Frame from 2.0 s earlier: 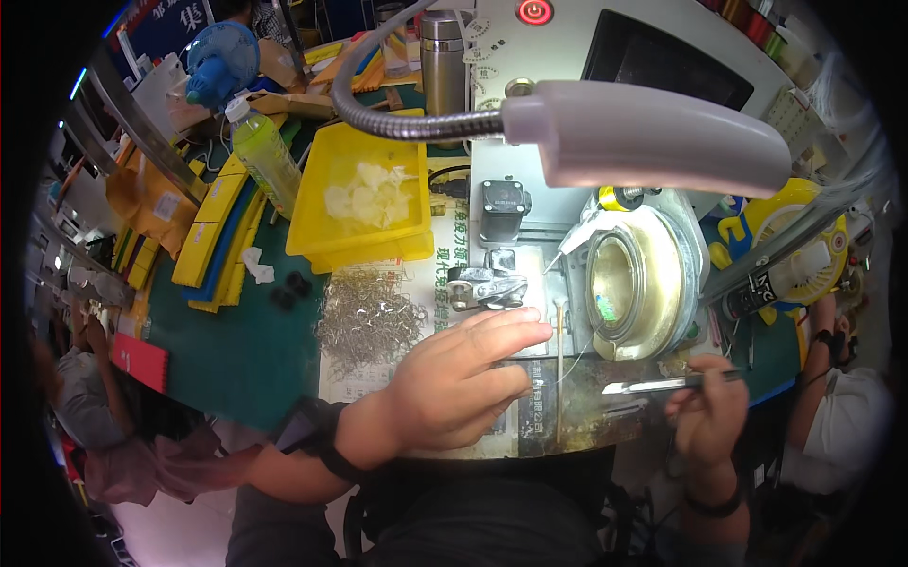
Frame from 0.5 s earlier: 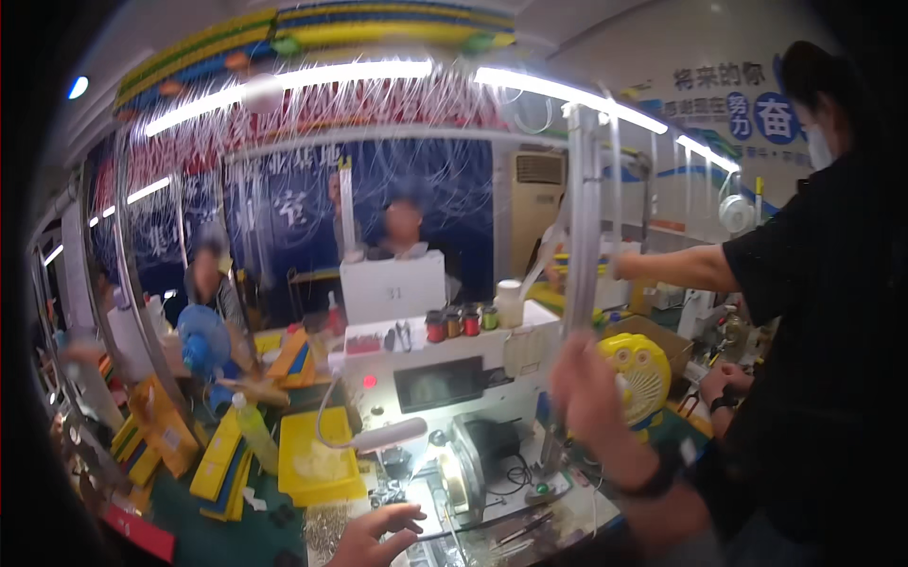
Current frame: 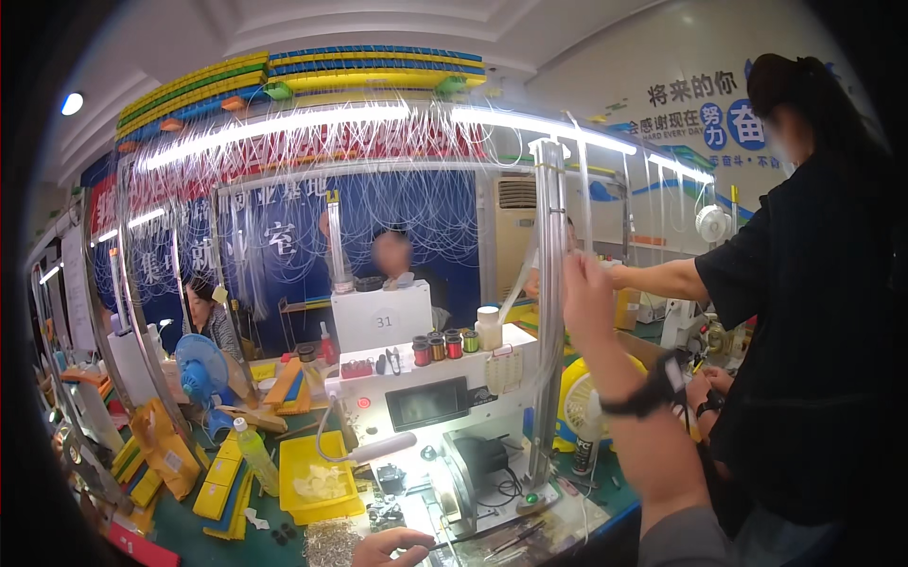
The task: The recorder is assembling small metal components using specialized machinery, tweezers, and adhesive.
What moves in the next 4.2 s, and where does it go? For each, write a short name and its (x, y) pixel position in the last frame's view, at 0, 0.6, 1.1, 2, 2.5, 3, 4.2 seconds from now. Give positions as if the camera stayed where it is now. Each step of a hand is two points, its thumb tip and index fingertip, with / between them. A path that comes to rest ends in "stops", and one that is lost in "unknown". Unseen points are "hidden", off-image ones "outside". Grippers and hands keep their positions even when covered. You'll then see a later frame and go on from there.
thin clear line strand: (575, 244) (510, 530) (526, 474) (450, 493) outside outside hidden
left hand: (422, 550)/(426, 541) outside outside (445, 501)/(452, 491) (295, 561)/(303, 566) outside outside
right hand: (565, 264)/(562, 276) (543, 522)/(521, 515) (532, 468)/(528, 473) (475, 489)/(465, 482) outside outside outside

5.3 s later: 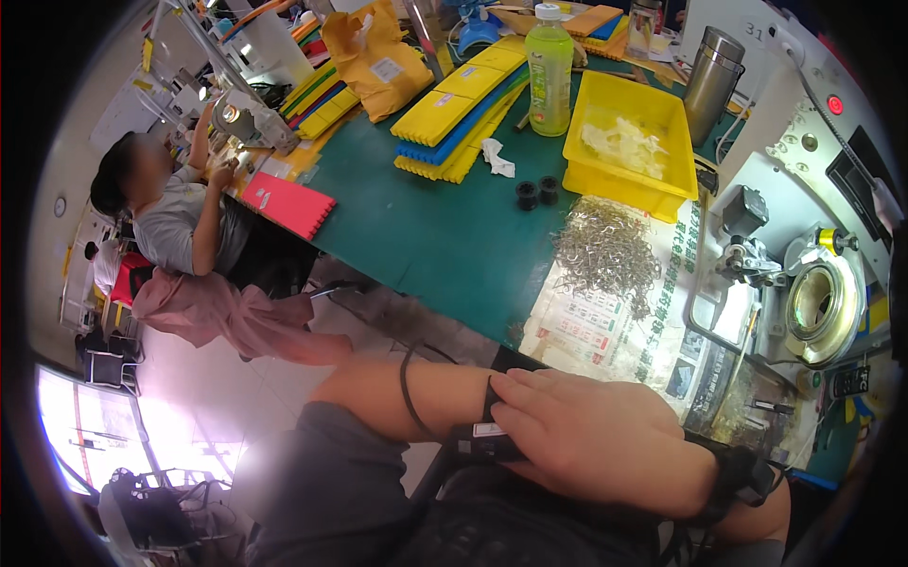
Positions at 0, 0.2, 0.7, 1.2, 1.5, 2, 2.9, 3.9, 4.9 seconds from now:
thin clear line strand: hidden hidden hidden hidden hidden hidden hidden (724, 320) (728, 297)
small metal hook: hidden hidden hidden hidden hidden (633, 317) (612, 320) (721, 319) (712, 291)
left hand: (636, 481)/(659, 464) (629, 455)/(643, 442) (603, 347)/(603, 341) (599, 344)/(597, 340) (606, 335)/(609, 326) (616, 329)/(624, 319) (608, 321)/(611, 314) (711, 321)/(712, 308) (703, 288)/(704, 279)
right hand: (510, 451)/(508, 407) (518, 450)/(525, 394) (696, 378)/(704, 376) (628, 363)/(639, 339) (623, 370)/(636, 337) (624, 372)/(638, 340) (629, 367)/(644, 342) (726, 319)/(716, 328) (736, 304)/(729, 309)

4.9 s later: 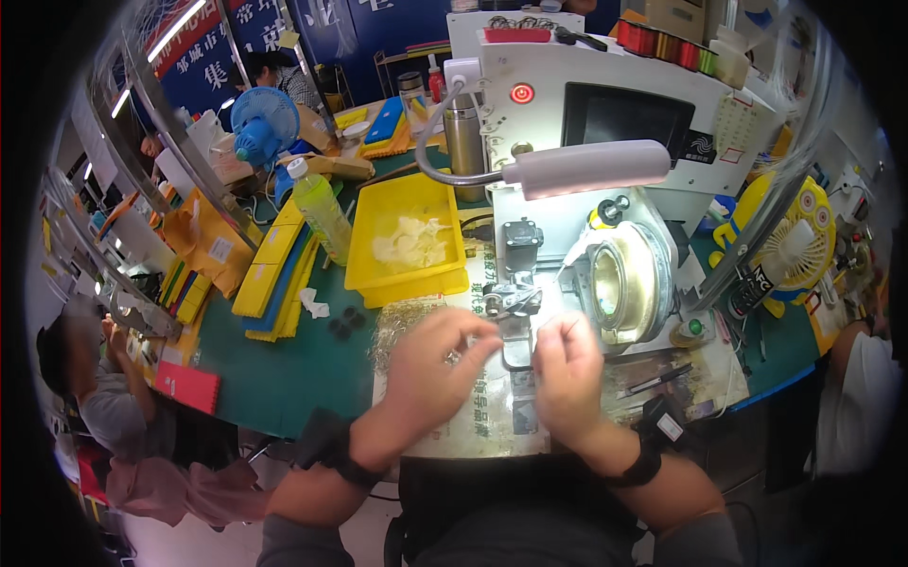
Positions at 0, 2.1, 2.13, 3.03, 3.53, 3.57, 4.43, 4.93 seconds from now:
thin clear line strand: (525, 333) (630, 363) (639, 358) (722, 280) (695, 325) (678, 342) hidden hidden
left hand: (491, 341)/(487, 333) (566, 384)/(576, 337) (570, 378)/(579, 327) (429, 319)/(440, 305) (465, 342)/(468, 322) (469, 340)/(469, 319) (462, 323)/(460, 320) (485, 342)/(486, 310)
right hand: (540, 333)/(538, 339) (623, 382)/(608, 382) (639, 373)/(623, 373) (731, 274)/(716, 277) (723, 332)/(705, 333) (699, 353)/(683, 352) (513, 284)/(508, 290) (516, 316)/(505, 311)

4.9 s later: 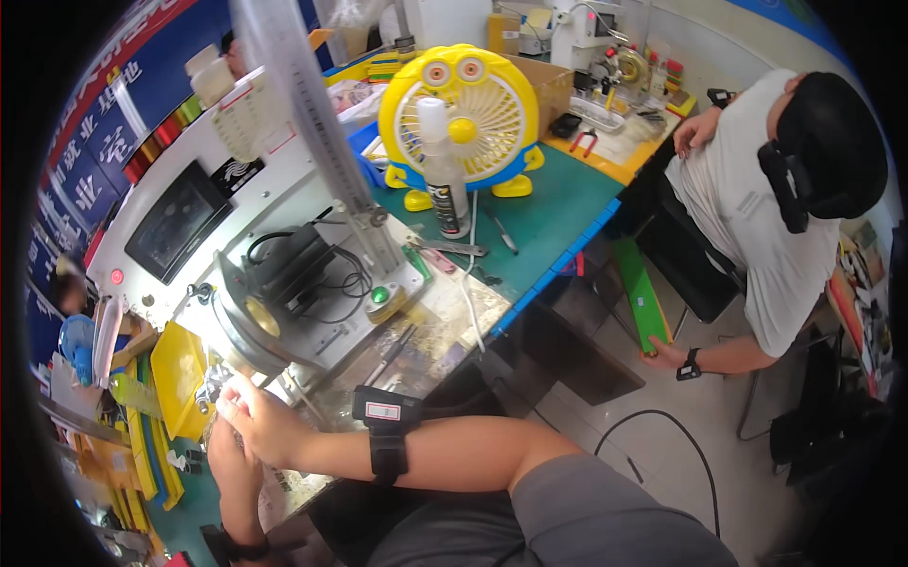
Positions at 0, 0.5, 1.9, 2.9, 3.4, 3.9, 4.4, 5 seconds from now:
thin clear line strand: hidden hidden hidden (249, 376) (232, 370) (252, 371) (319, 488) (244, 363)
left hand: (247, 423)/(236, 399) (248, 418)/(246, 404) (251, 437)/(222, 406) (254, 404)/(256, 411) (205, 404)/(192, 383) (221, 365)/(222, 365) (322, 516)/(317, 495) (228, 362)/(239, 355)
right hand: (223, 402)/(229, 398) (232, 421)/(239, 417) (247, 448)/(254, 450) (238, 365)/(241, 372) (235, 374)/(232, 373) (255, 370)/(256, 378) (316, 477)/(313, 479) (245, 359)/(248, 365)

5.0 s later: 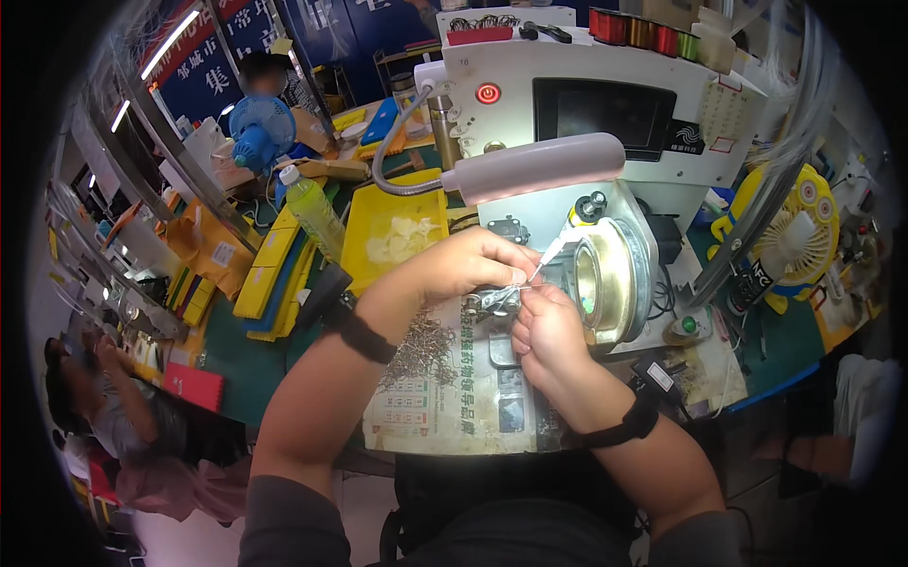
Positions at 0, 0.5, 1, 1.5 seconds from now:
wooden applicator swab: (568, 349) (568, 349) (562, 355) (583, 364)
thin clear line strand: (528, 286) (537, 365) hidden hidden
left hand: (521, 276)/(532, 277) (517, 391)/(529, 368) (505, 376)/(517, 368) (504, 372)/(514, 364)
right hand: (523, 281)/(522, 288) (556, 372)/(541, 386) (579, 403)/(559, 383) (586, 383)/(583, 366)

